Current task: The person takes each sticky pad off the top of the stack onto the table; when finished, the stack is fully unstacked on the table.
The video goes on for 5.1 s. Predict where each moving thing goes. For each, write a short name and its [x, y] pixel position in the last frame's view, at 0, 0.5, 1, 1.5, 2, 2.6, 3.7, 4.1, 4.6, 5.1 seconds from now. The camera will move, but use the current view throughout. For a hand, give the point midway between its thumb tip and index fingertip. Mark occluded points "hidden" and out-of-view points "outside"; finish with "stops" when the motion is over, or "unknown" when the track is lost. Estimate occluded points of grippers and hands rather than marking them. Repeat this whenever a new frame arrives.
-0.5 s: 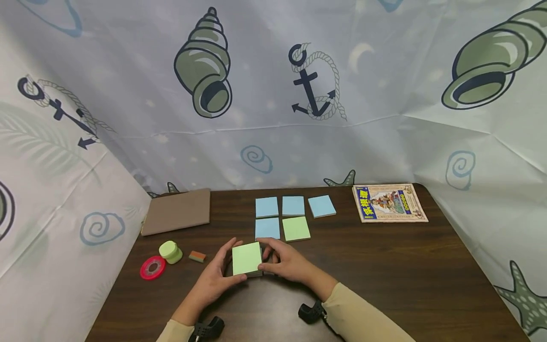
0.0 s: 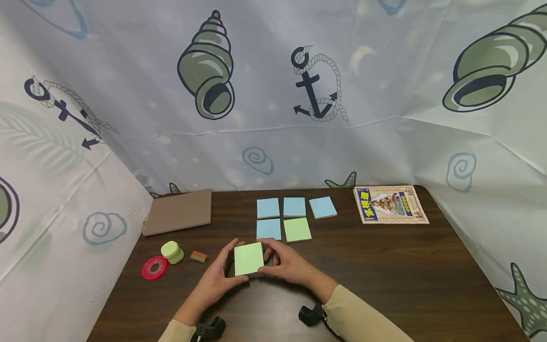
green sticky pad: [249, 258] [260, 254] [289, 246] [317, 235] [337, 231] [330, 232] stops
right hand: [250, 254] [261, 250] [291, 241] [316, 231] [337, 222] [328, 224] [329, 221] [310, 227] [269, 241] [249, 254]

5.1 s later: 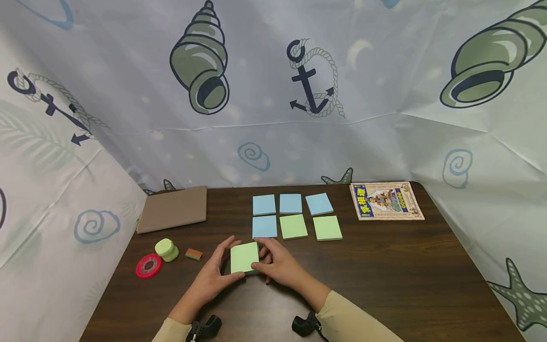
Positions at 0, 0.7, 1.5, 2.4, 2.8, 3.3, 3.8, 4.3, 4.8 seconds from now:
green sticky pad: [244, 257] [248, 257] [276, 255] [275, 257] [274, 256] [269, 259] stops
right hand: [245, 252] [248, 254] [274, 250] [270, 254] [271, 251] [265, 242] [247, 249] [245, 257] [247, 259]

